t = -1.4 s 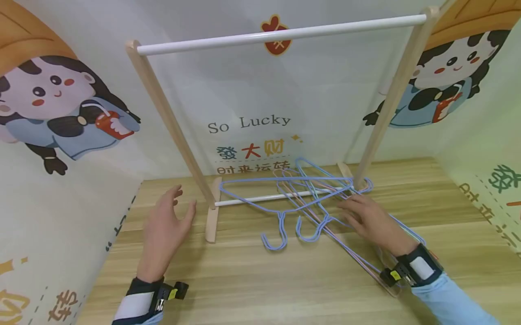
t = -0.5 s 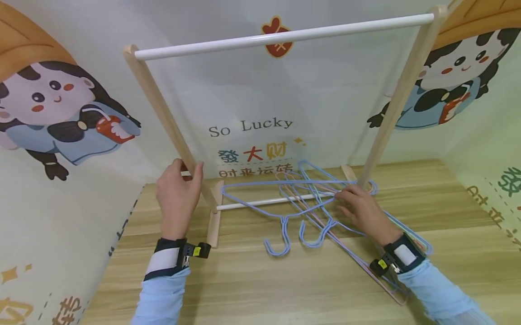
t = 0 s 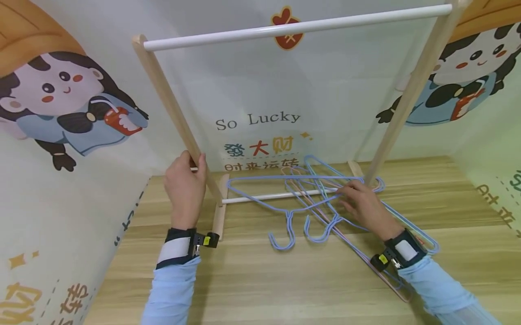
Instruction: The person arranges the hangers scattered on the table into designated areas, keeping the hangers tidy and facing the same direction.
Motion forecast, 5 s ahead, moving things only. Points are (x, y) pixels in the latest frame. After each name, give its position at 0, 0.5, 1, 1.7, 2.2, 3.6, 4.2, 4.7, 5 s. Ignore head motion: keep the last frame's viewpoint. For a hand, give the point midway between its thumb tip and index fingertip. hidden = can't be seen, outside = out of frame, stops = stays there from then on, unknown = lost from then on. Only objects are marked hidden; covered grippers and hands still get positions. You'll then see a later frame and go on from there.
blue wire hanger: (292, 191) (292, 193) (290, 192) (290, 183) (295, 171) (328, 141) (367, 111) (402, 87) (406, 94)
right hand: (326, 196) (326, 197) (324, 195) (329, 188) (338, 181) (380, 158) (427, 133) (462, 120) (464, 128)

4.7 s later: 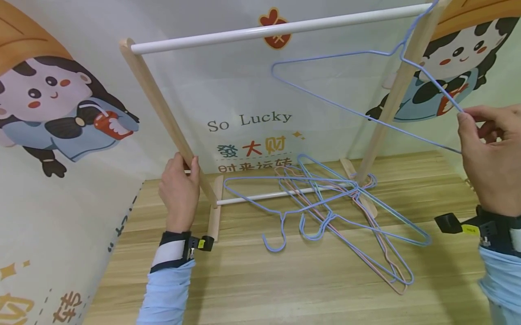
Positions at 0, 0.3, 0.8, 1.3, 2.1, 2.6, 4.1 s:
blue wire hanger: (389, 85) (393, 91) (390, 101) (390, 102) (397, 106) stops
right hand: (446, 115) (448, 123) (437, 137) (436, 137) (359, 177) (339, 192) (332, 196)

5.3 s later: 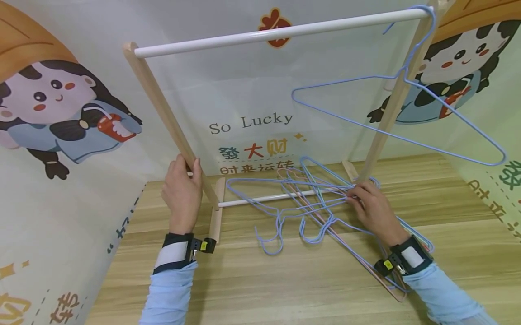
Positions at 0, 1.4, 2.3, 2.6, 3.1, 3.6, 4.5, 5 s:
blue wire hanger: (286, 194) (293, 176) (308, 156) (310, 149) (326, 123) (353, 100) (375, 102) (382, 108)
right hand: (334, 195) (350, 184) (370, 170) (376, 165) (397, 153) (424, 142) (441, 142) (449, 148)

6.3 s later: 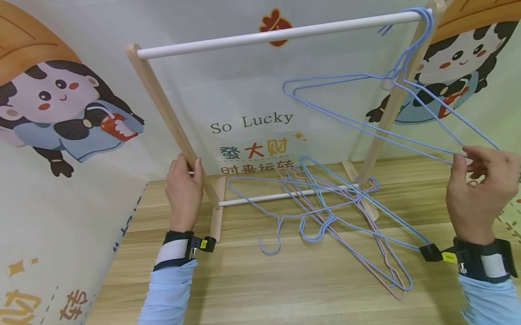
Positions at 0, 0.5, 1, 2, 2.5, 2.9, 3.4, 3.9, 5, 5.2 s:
blue wire hanger: (287, 197) (287, 197) (287, 197) (287, 197) (285, 197) (283, 196) (281, 197) (284, 192) (286, 170) (291, 164)
right hand: (444, 149) (410, 162) (353, 185) (334, 201) (332, 204) (331, 202) (334, 199) (335, 197) (345, 190) (350, 186)

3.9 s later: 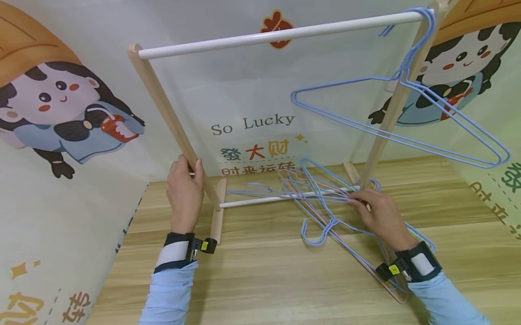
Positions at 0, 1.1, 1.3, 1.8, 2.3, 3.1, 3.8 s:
blue wire hanger: (285, 194) (287, 171) (292, 165) (299, 155) (316, 133) (365, 88) (380, 92)
right hand: (337, 199) (347, 192) (351, 188) (364, 179) (382, 167) (428, 150) (445, 148)

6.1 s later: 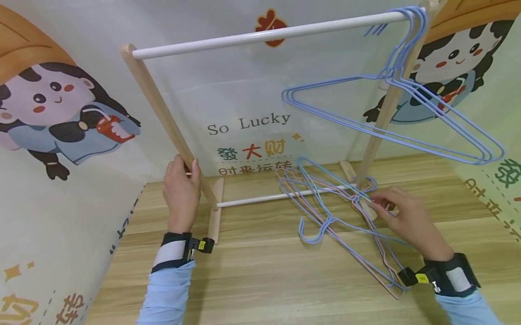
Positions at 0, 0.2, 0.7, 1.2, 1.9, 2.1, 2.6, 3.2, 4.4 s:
light blue wire hanger: (351, 209) (351, 209) (351, 209) (351, 208) (350, 208) (350, 206) (351, 203) (354, 197) (351, 188)
right hand: (354, 200) (350, 219) (344, 227) (343, 226) (343, 226) (343, 223) (346, 217) (351, 210) (363, 193)

